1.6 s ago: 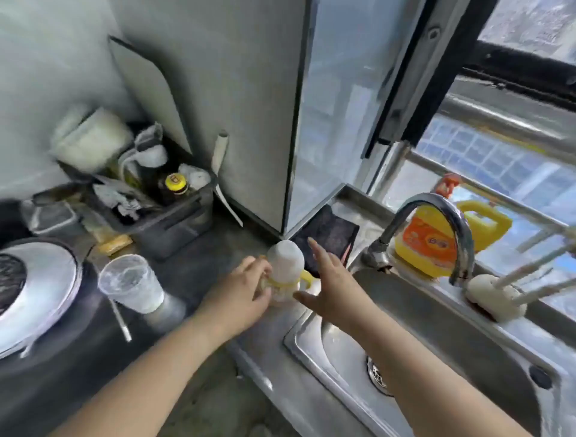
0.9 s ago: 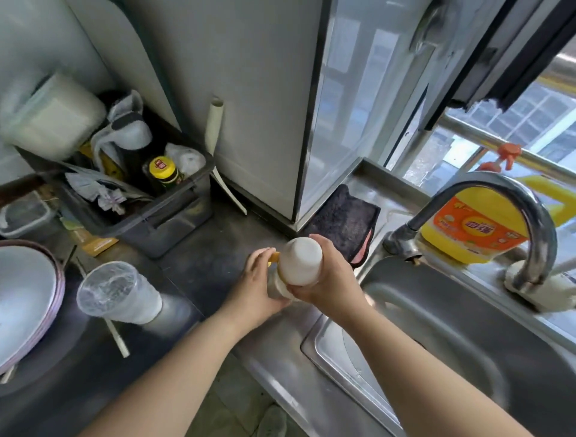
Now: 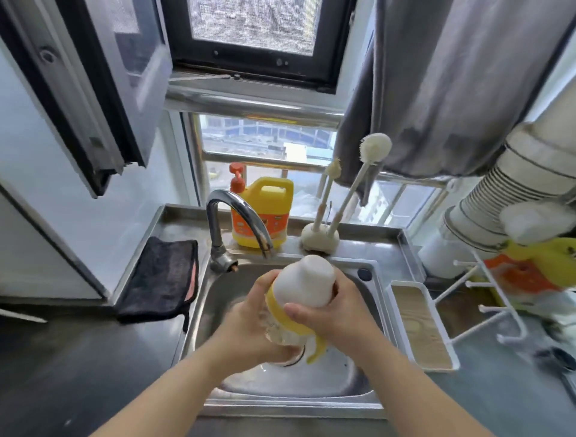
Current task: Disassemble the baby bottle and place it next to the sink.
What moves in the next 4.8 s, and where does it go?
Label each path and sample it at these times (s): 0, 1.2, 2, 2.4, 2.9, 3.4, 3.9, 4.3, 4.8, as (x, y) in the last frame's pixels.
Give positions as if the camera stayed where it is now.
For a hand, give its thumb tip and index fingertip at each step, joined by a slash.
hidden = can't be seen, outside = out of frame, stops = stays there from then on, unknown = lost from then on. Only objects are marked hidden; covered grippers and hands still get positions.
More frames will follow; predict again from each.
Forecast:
white bottle cap: (304, 281) (378, 338) (460, 368) (461, 382) (458, 381) (457, 382) (489, 385) stops
clear baby bottle body: (281, 330) (286, 341) (353, 363) (373, 357) (361, 356) (343, 355) (329, 345) (308, 342) (318, 347)
yellow bottle collar with handles: (281, 314) (301, 328) (366, 352) (385, 348) (372, 345) (357, 345) (341, 326) (321, 327) (329, 330)
yellow silicone bottle nipple: hidden (312, 313) (372, 334) (392, 331) (377, 328) (363, 326) (363, 318) (340, 310) (347, 314)
left hand: (295, 350)/(293, 279) (309, 366)/(301, 294) (376, 391)/(365, 320) (400, 386)/(383, 317) (381, 379)/(372, 314) (363, 377)/(356, 314) (349, 369)/(343, 300) (335, 364)/(325, 290) (341, 368)/(335, 295)
right hand: (279, 312)/(297, 267) (363, 347)/(379, 313) (435, 384)/(452, 344) (442, 405)/(444, 351) (436, 404)/(437, 347) (426, 403)/(440, 341) (339, 330)/(348, 285) (324, 324)/(326, 290) (333, 315)/(330, 299)

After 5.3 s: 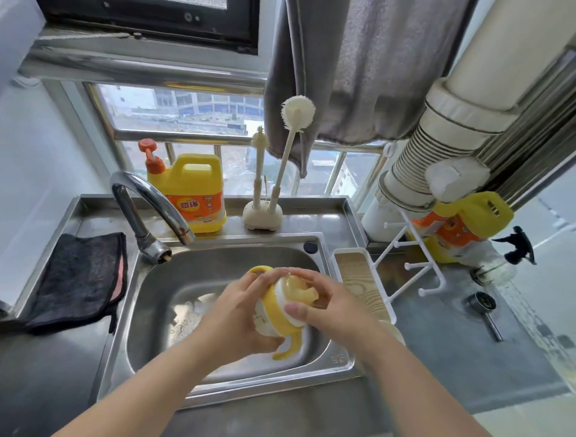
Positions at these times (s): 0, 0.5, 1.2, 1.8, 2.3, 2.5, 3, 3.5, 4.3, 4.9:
clear baby bottle body: (264, 320) (271, 318) (249, 303) (243, 273) (234, 278) (236, 276) (236, 286) (242, 337) (57, 370) (39, 377)
yellow bottle collar with handles: (280, 307) (281, 288) (284, 268) (280, 248) (273, 248) (281, 254) (297, 244) (267, 296) (124, 329) (73, 349)
yellow silicone bottle nipple: (300, 292) (304, 283) (309, 264) (300, 235) (296, 227) (303, 235) (326, 222) (289, 280) (151, 311) (100, 329)
pale yellow bottle straw: hidden hidden (256, 297) (250, 270) (246, 265) (245, 263) (263, 246) (243, 313) (91, 351) (41, 373)
left hand: (286, 344)/(290, 270) (302, 339)/(267, 279) (250, 269)/(271, 281) (268, 294)/(230, 243) (259, 295)/(231, 242) (263, 310)/(232, 247) (218, 293)/(244, 254) (251, 375)/(252, 308) (90, 388)/(51, 348) (23, 395)/outside
right hand: (280, 308)/(283, 270) (264, 312)/(290, 258) (264, 290)/(278, 248) (271, 254)/(254, 244) (278, 267)/(271, 231) (272, 255)/(268, 237) (296, 251)/(281, 220) (263, 319)/(267, 266) (121, 361)/(133, 296) (70, 379)/(84, 311)

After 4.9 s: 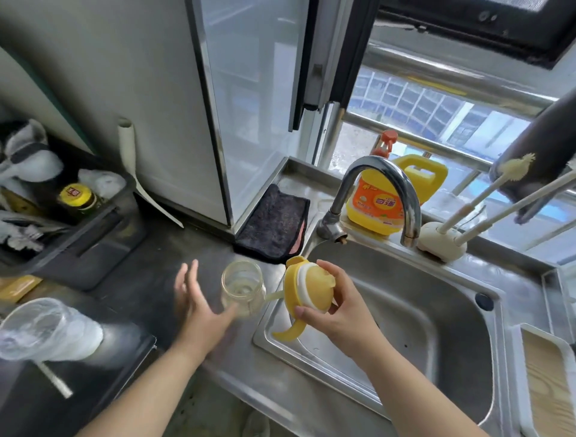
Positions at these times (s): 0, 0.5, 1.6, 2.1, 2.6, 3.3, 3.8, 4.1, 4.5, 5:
yellow bottle collar with handles: (298, 290) (344, 302) (404, 324) (410, 311) (400, 312) (394, 297) (384, 293) (368, 266) (361, 270) (381, 285)
yellow silicone bottle nipple: (320, 286) (366, 301) (415, 310) (427, 299) (402, 291) (407, 284) (394, 286) (389, 277) (396, 265) (408, 296)
pale yellow bottle straw: (275, 296) hidden hidden hidden hidden hidden hidden hidden hidden (388, 280)
left hand: (241, 299)/(199, 263) (367, 276)/(360, 269) (434, 280)/(414, 297) (421, 269)/(426, 283) (407, 267)/(413, 280) (403, 258)/(411, 269) (400, 272)/(395, 274) (390, 265)/(380, 264) (375, 250)/(374, 254) (397, 265)/(388, 274)
right hand: (291, 313)/(312, 264) (327, 333)/(357, 267) (401, 312)/(399, 265) (415, 308)/(426, 268) (408, 309)/(385, 266) (381, 287)/(391, 260) (378, 286)/(388, 268) (378, 278)/(380, 253) (377, 260)/(389, 251) (417, 279)/(395, 278)

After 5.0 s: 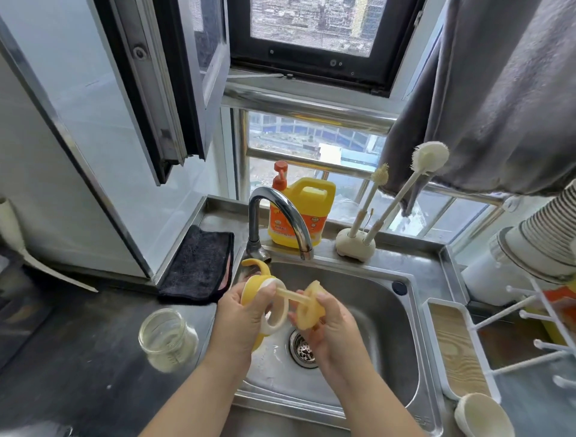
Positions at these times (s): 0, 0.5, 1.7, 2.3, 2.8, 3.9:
yellow bottle collar with handles: (265, 305) (327, 342) (129, 316) (134, 326) (136, 326) (128, 323)
yellow silicone bottle nipple: (311, 305) (406, 349) (213, 318) (190, 315) (177, 316) (172, 293)
pale yellow bottle straw: (292, 296) (373, 313) (207, 288) (198, 288) (183, 290) (150, 291)
left hand: (281, 282)/(283, 291) (337, 327)/(342, 326) (133, 314)/(124, 303) (120, 319)/(117, 312) (121, 308)/(101, 300) (163, 282)/(181, 291)
right hand: (311, 288)/(301, 291) (400, 333)/(382, 330) (214, 304)/(219, 312) (203, 304)/(206, 312) (188, 306)/(200, 307) (160, 296)/(185, 278)

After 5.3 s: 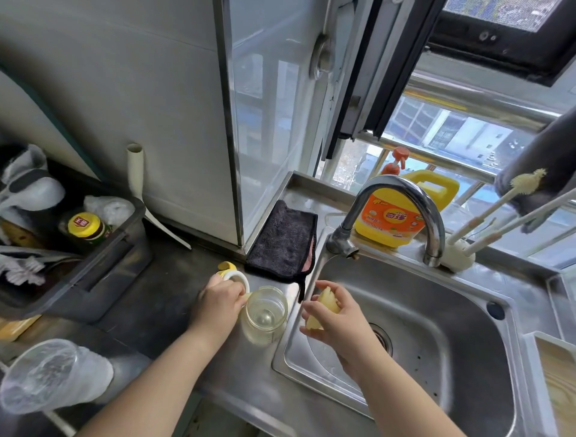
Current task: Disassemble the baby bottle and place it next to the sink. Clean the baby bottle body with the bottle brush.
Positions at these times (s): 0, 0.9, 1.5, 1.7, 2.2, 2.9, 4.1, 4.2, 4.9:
yellow silicone bottle nipple: (323, 308) (305, 289) (284, 297) stops
large white bottle brush: (527, 219) (527, 219) (527, 219) (527, 219) (527, 219) (527, 219) (565, 261) (518, 273) (404, 313)
left hand: (243, 307)/(239, 304) (264, 359)/(269, 324) (253, 354)/(256, 341) (248, 353)/(258, 325) (323, 334)/(334, 306) (462, 299)/(477, 279) (424, 320)/(439, 308) (411, 320)/(424, 309) (367, 277)/(361, 273)
right hand: (302, 306)/(308, 285) (307, 283)/(307, 268) (288, 297)/(289, 276) (299, 305)/(296, 271) (361, 308)/(355, 290) (537, 218)/(541, 208) (568, 261)/(554, 270) (523, 283)/(512, 293) (411, 322)/(398, 322)

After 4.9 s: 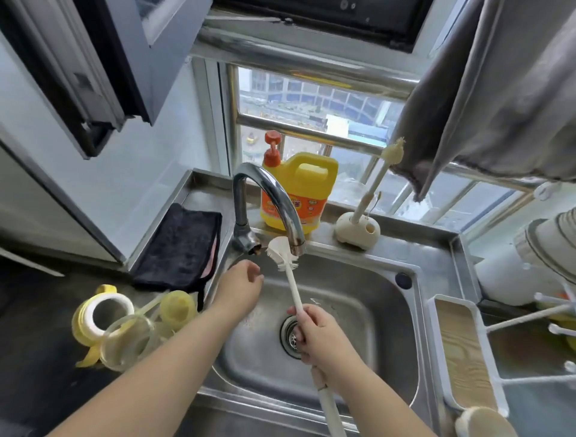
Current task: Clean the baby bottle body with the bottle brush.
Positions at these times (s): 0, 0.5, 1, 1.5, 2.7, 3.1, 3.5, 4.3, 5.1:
large white bottle brush: (298, 305) (296, 304) (307, 308) (314, 272) (300, 214) (298, 215) (300, 216) (340, 317) (236, 346)
left hand: (260, 273)/(257, 270) (260, 247)/(254, 253) (259, 248)/(253, 255) (233, 223)/(227, 218) (254, 133)/(274, 126) (253, 133)/(272, 127) (265, 130)/(270, 131) (195, 228)/(214, 213) (153, 370)/(98, 338)
right hand: (299, 314)/(286, 317) (296, 315)/(284, 318) (302, 314)/(290, 321) (313, 277)/(299, 276) (299, 212)/(285, 203) (298, 215)/(284, 206) (300, 216)/(286, 207) (341, 326)/(325, 313) (236, 365)/(211, 366)

